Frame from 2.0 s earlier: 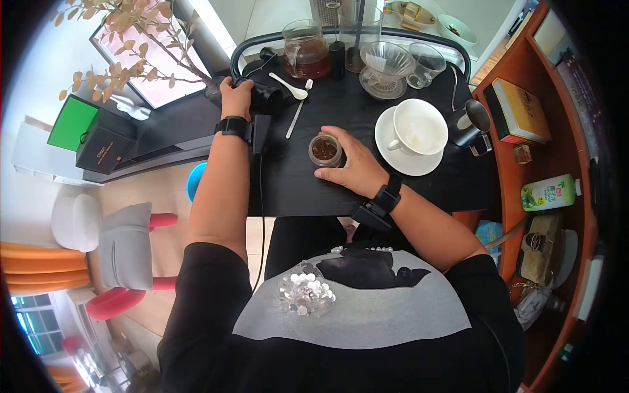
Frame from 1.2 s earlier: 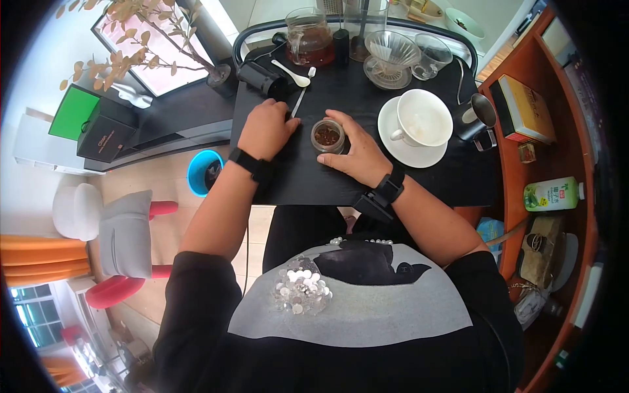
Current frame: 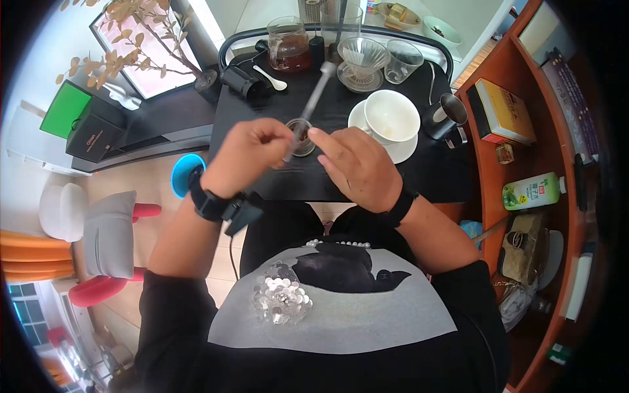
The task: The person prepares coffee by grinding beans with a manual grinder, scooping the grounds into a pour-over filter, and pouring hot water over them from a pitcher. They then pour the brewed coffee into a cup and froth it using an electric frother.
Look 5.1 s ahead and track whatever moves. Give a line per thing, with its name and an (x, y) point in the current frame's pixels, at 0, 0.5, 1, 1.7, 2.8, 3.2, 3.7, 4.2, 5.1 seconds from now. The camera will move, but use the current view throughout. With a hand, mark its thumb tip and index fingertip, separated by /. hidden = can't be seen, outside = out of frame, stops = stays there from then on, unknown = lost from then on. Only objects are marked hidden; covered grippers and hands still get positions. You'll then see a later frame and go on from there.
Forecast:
long metal spoon: (309, 108) (364, 100) (377, 97) (308, 144) (317, 139) (332, 127) (333, 135) (330, 142) (321, 144)
left hand: (289, 142)/(292, 145) (287, 127)/(293, 124) (302, 155)/(287, 113) (304, 159)/(296, 124) (306, 161)/(299, 126) (307, 161)/(301, 125) (307, 160)/(299, 125) (306, 160)/(299, 124) (306, 163)/(305, 128)
right hand: (329, 161)/(318, 128) (368, 126)/(364, 107) (397, 95)/(375, 93) (317, 154)/(311, 143) (317, 146)/(314, 138) (331, 130)/(327, 127) (337, 134)/(334, 130) (334, 145)/(329, 139) (321, 150)/(318, 143)

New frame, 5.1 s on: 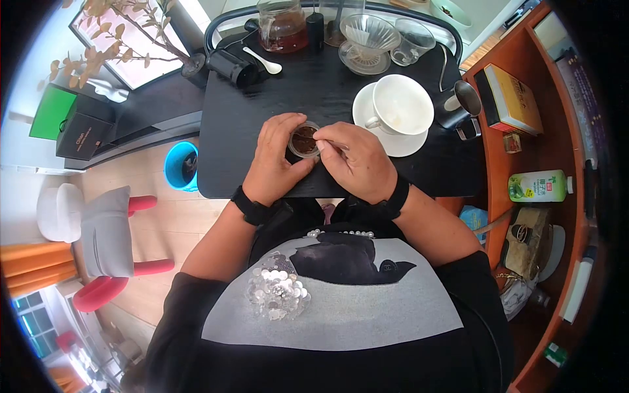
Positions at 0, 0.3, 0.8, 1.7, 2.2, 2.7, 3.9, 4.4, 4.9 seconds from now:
long metal spoon: (325, 141) (334, 136) (344, 135) (346, 147) (360, 150) (360, 155) (359, 154) stops
clear pour-over dripper: (368, 43) (368, 43) (368, 43) (368, 43) (368, 43) (368, 43) (363, 45) (345, 55) (355, 56)
left hand: (307, 157)/(305, 119) (308, 158)/(304, 119) (312, 159)/(303, 119) (316, 160)/(306, 119) (310, 91)/(314, 71) (336, 68)/(338, 61) (333, 57)/(335, 63) (320, 80)/(319, 86) (329, 36)/(326, 36)
right hand: (325, 146)/(321, 138) (331, 141)/(331, 133) (349, 138)/(346, 133) (349, 152)/(345, 146) (365, 155)/(362, 147) (366, 162)/(361, 156) (365, 162)/(362, 155) (361, 161)/(358, 155) (359, 163)/(355, 156)

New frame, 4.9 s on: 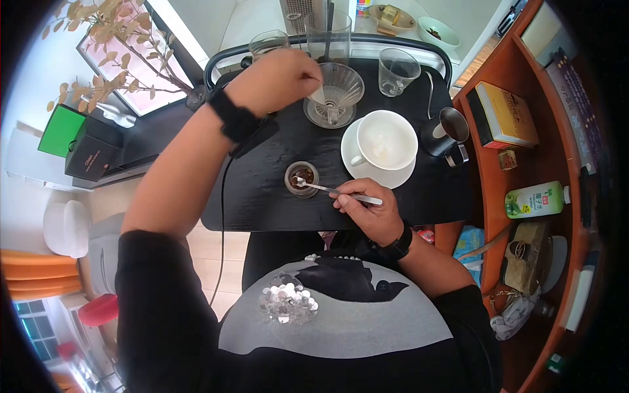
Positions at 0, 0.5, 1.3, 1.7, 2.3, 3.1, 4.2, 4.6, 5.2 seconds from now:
long metal spoon: (339, 193) (341, 194) (341, 192) (347, 187) (347, 187) (395, 138) (389, 131) (388, 130) (358, 170)
small white paper filter: (316, 95) (320, 96) (326, 98) (327, 100) (335, 106) hidden (331, 114) (328, 106) (323, 97)
left hand: (312, 80)/(309, 80) (319, 95)/(314, 92) (326, 86)/(322, 87) (324, 93)/(321, 93) (330, 101)/(328, 103) (331, 105)/(330, 105) (328, 96)/(324, 97) (323, 90)/(322, 91) (320, 84)/(316, 86)
right hand: (344, 200)/(340, 193) (346, 201)/(342, 196) (346, 199)/(343, 194) (354, 194)/(350, 186) (355, 193)/(350, 186) (404, 145)/(400, 138) (392, 140)/(390, 132) (391, 138)/(391, 132) (364, 181)/(363, 172)

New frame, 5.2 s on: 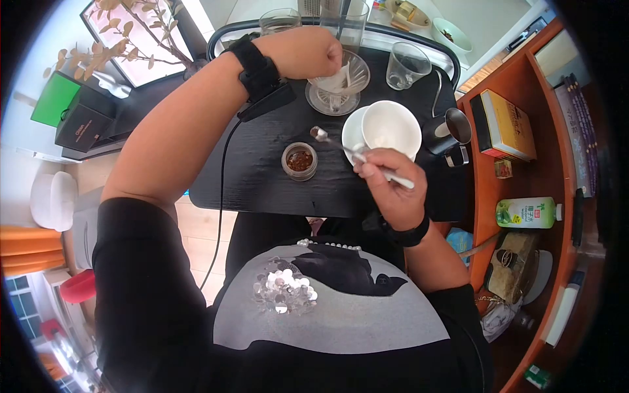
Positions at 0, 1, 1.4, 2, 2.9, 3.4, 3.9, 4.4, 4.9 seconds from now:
long metal spoon: (361, 157) (317, 168) (317, 168) (317, 168) (317, 168) (314, 168) (315, 167) (326, 161) (346, 165)
small white paper filter: (332, 80) (345, 87) (342, 88) (342, 84) (345, 85) (347, 85) (346, 84) (344, 84) (338, 84)
left hand: (331, 66)/(326, 68) (341, 75)/(338, 74) (343, 73)/(341, 75) (336, 65)/(330, 64) (340, 68)/(335, 69) (339, 68)/(333, 68) (337, 68)/(334, 68) (335, 68)/(330, 69) (333, 66)/(327, 67)
right hand: (367, 169)/(367, 160) (361, 87)/(362, 95) (354, 83)/(354, 91) (356, 92)/(356, 95) (335, 187)/(335, 153) (317, 190)/(314, 170) (319, 172)/(317, 165) (336, 162)/(327, 158) (365, 167)/(353, 161)

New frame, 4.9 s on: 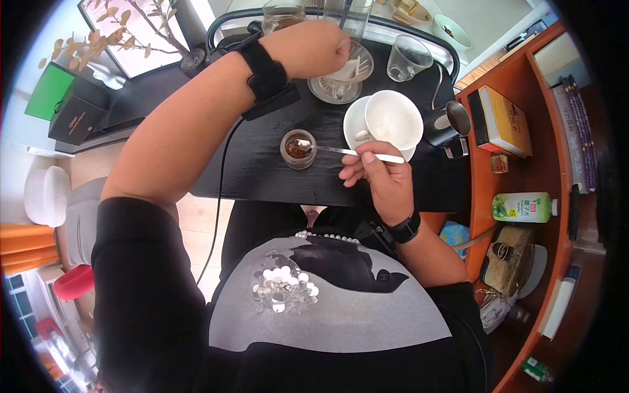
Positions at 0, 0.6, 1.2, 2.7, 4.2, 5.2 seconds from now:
long metal spoon: (351, 152) (409, 106) (406, 102) (369, 48) (369, 81) (365, 69)
left hand: (339, 54)/(332, 55) (345, 66)/(339, 66) (347, 63)/(344, 64) (337, 48)/(333, 53) (346, 50)/(342, 49) (335, 55)/(331, 55)
right hand: (369, 154)/(357, 148) (427, 115)/(417, 104) (418, 108)/(410, 98) (374, 45)/(374, 46) (383, 98)/(381, 91) (379, 76)/(376, 72)

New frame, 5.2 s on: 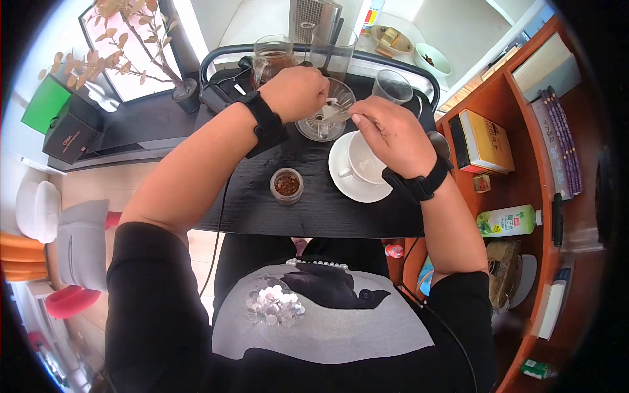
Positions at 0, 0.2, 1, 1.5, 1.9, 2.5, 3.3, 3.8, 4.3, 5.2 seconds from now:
long metal spoon: (347, 111) (343, 109) (350, 105) (353, 102) (355, 101) (355, 99) (352, 102) (349, 106) (347, 107) (346, 114)
left hand: (320, 95)/(316, 95) (317, 94)/(313, 95) (319, 102)/(325, 103) (319, 103)/(319, 103) (319, 102)/(321, 102) (310, 103)/(316, 109) (307, 103)/(313, 110) (307, 102)/(313, 109) (310, 102)/(312, 108) (307, 100)/(317, 105)
right hand: (360, 118)/(358, 114) (354, 115)/(353, 111) (355, 107)/(352, 105) (358, 97)/(354, 100) (358, 97)/(354, 101) (359, 95)/(354, 99) (359, 101)/(357, 101) (355, 105)/(352, 104) (355, 107)/(353, 107) (359, 123)/(357, 119)

